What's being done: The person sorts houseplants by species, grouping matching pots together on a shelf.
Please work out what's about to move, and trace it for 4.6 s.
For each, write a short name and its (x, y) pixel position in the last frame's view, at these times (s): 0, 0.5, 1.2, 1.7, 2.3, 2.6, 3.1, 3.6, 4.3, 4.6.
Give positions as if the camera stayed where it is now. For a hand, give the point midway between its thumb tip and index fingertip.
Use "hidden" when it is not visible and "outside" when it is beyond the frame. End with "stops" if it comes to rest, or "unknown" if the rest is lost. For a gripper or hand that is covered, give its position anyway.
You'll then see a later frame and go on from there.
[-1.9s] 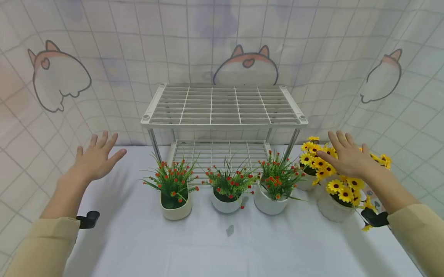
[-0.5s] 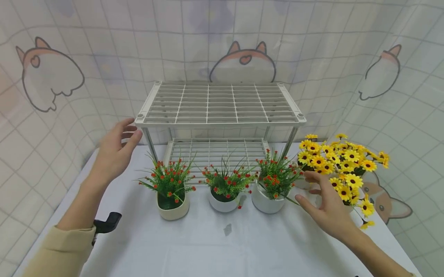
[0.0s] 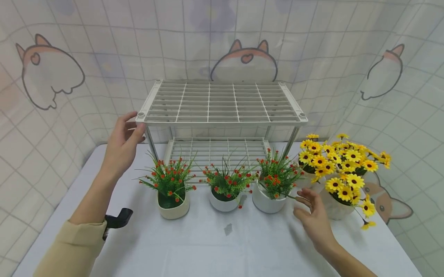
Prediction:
red flowers in large ribbed white pot: (271, 192) (271, 192) (271, 191) (273, 191) (282, 187) (288, 186) (281, 175) (253, 143) (202, 89) (184, 82)
right hand: (295, 195) (277, 192) (272, 186) (273, 185) (280, 180) (284, 179) (277, 167) (253, 137) (200, 92) (185, 80)

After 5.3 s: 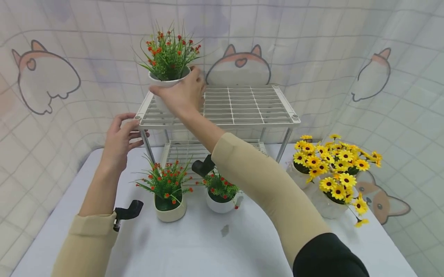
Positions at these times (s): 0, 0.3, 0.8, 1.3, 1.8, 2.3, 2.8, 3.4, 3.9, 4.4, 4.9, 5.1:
right hand: (172, 78) (168, 78) (175, 88) (188, 110) (215, 145) (244, 173) (248, 194) (234, 194) (223, 191) (222, 190) (226, 189) (229, 187)

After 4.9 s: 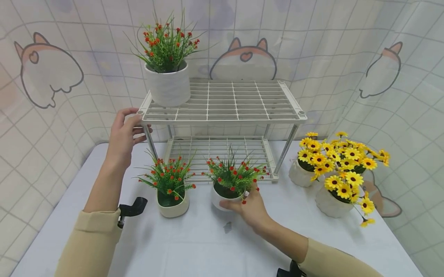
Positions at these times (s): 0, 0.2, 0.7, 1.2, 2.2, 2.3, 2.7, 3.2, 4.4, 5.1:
red flowers in small round white pot: (229, 189) (232, 188) (241, 174) (258, 137) (229, 78) (226, 77) stops
right hand: (229, 186) (232, 184) (241, 169) (259, 132) (230, 82) (228, 81) (227, 80) (229, 90) (224, 163) (191, 195)

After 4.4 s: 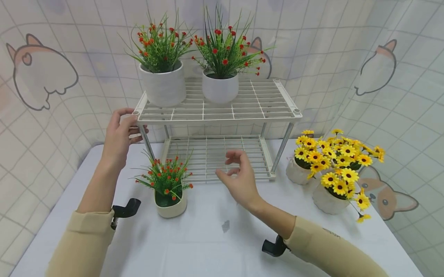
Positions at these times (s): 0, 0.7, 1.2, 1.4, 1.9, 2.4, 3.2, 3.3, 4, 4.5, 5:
red flowers in cream lettered pot: (170, 196) (170, 196) (171, 196) (174, 196) (176, 195) (179, 195) (185, 196) (187, 196) (210, 188) (238, 175) (258, 156)
right hand: (220, 162) (188, 195) (185, 193) (190, 193) (181, 194) (185, 193) (189, 193) (192, 193) (217, 185) (242, 173) (265, 158)

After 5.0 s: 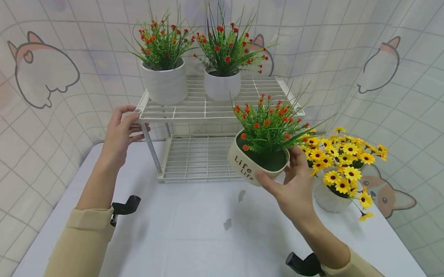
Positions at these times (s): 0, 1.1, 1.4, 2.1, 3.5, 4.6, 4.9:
red flowers in cream lettered pot: (261, 155) (286, 88) (283, 82) (271, 75) stops
right hand: (267, 156) (290, 92) (286, 85) (272, 79) (289, 162) (325, 201) (341, 204)

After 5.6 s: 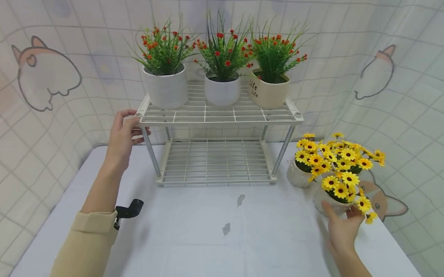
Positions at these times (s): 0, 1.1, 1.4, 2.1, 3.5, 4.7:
yellow flowers in textured white pot: (336, 197) (338, 198) (335, 199) (309, 203) (231, 173) (191, 161)
right hand: (336, 198) (335, 189) (333, 192) (308, 195) (231, 169) (189, 161)

